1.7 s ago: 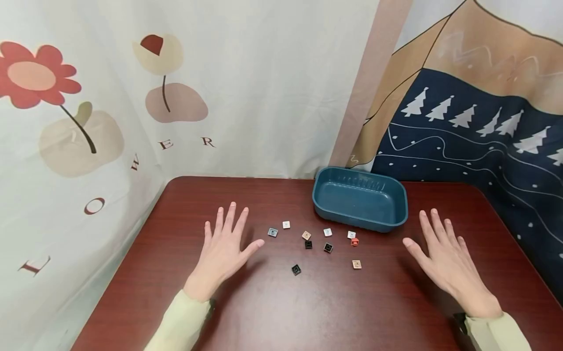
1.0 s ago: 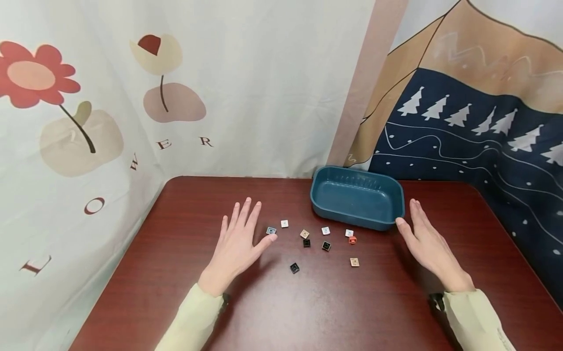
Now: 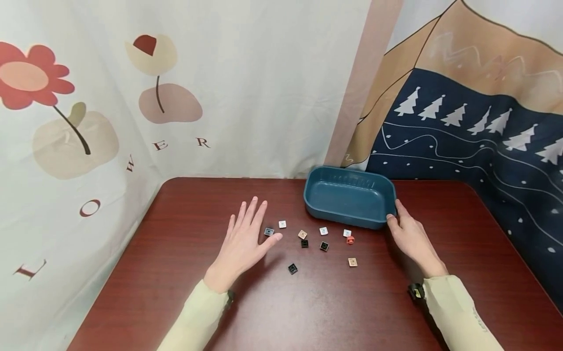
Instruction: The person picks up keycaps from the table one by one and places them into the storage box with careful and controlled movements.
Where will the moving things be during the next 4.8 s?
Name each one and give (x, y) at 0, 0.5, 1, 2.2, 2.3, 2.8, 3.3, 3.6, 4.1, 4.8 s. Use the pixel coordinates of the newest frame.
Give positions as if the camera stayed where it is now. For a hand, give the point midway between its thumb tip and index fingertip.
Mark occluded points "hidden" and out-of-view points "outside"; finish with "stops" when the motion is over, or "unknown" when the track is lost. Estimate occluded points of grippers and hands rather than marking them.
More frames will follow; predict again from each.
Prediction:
teal storage box: (350, 198) (338, 196) (326, 196) stops
red keycap: (350, 240) (350, 240) (350, 240) hidden hidden (352, 239) (356, 238) (357, 225) (347, 203) (345, 204)
right hand: (386, 205) (374, 201) (361, 200) (345, 237) (344, 238) (344, 244) (349, 241) (348, 227) (338, 202) (329, 202)

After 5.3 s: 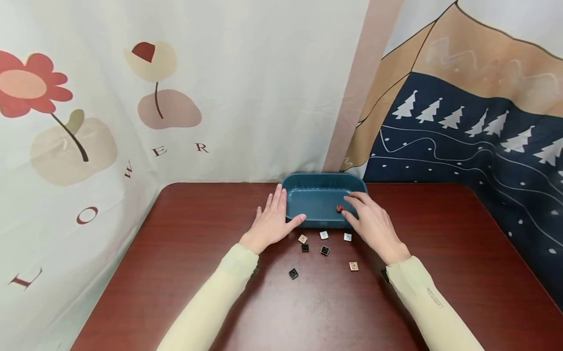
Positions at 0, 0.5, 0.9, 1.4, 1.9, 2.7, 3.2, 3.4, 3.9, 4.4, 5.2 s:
white keycap: (347, 237) (347, 237) (347, 237) hidden hidden hidden (356, 244) (357, 244) (358, 238) (358, 227) (346, 212)
right hand: (337, 206) (342, 219) (341, 236) (334, 245) (334, 245) (342, 248) (345, 249) (346, 249) (347, 242) (348, 230) (336, 211)

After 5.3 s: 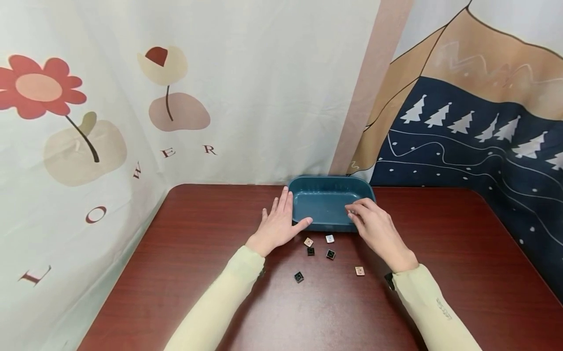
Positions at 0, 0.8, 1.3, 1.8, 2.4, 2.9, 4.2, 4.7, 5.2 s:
beige keycap: (360, 271) (360, 271) (360, 271) (360, 271) (360, 271) (360, 271) hidden (360, 269) (362, 255)
right hand: (340, 213) (338, 213) (337, 213) (342, 206) (346, 222) (344, 247) (348, 281) (350, 274) (353, 257)

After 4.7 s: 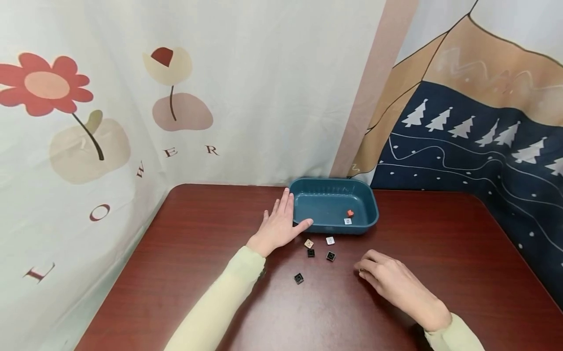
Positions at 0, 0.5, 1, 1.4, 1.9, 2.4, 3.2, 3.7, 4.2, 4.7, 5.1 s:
beige keycap: (360, 270) (362, 257) (362, 242) (360, 230) (353, 218) (346, 211) (340, 212) hidden hidden hidden hidden
right hand: (350, 275) (353, 258) (352, 244) (349, 233) (341, 220) (335, 213) (329, 211) (328, 208) (332, 214) (332, 227) (324, 237)

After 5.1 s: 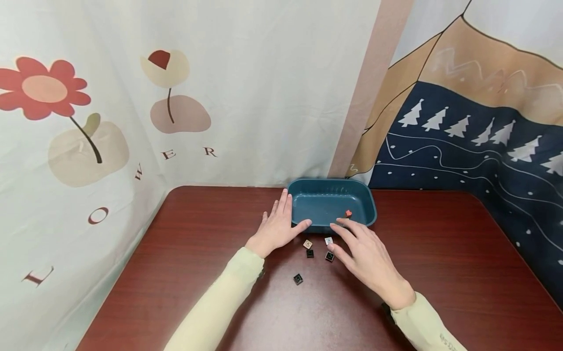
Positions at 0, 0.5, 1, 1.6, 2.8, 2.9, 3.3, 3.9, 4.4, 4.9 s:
black keycap: (329, 256) (329, 256) (329, 256) hidden (330, 263) (329, 263) (330, 263) (337, 254) (342, 240) (340, 223)
right hand: (323, 237) (316, 247) (312, 258) (312, 264) (322, 267) (322, 267) (321, 268) (325, 258) (331, 243) (329, 225)

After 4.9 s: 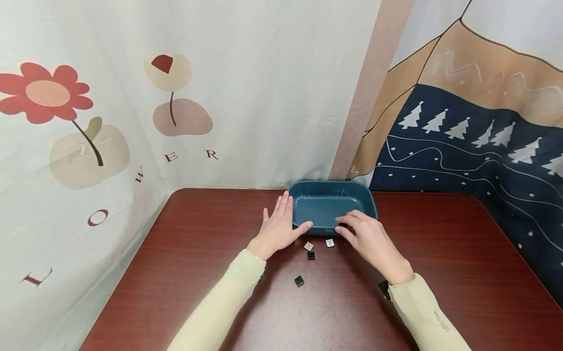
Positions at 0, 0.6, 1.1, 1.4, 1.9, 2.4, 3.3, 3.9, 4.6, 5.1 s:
black keycap: (340, 224) (333, 212) (333, 212) (333, 212) (330, 222) stops
right hand: (329, 227) (322, 215) (321, 214) (321, 214) (320, 213) (322, 211) (318, 235) (307, 254) (288, 276) (281, 287)

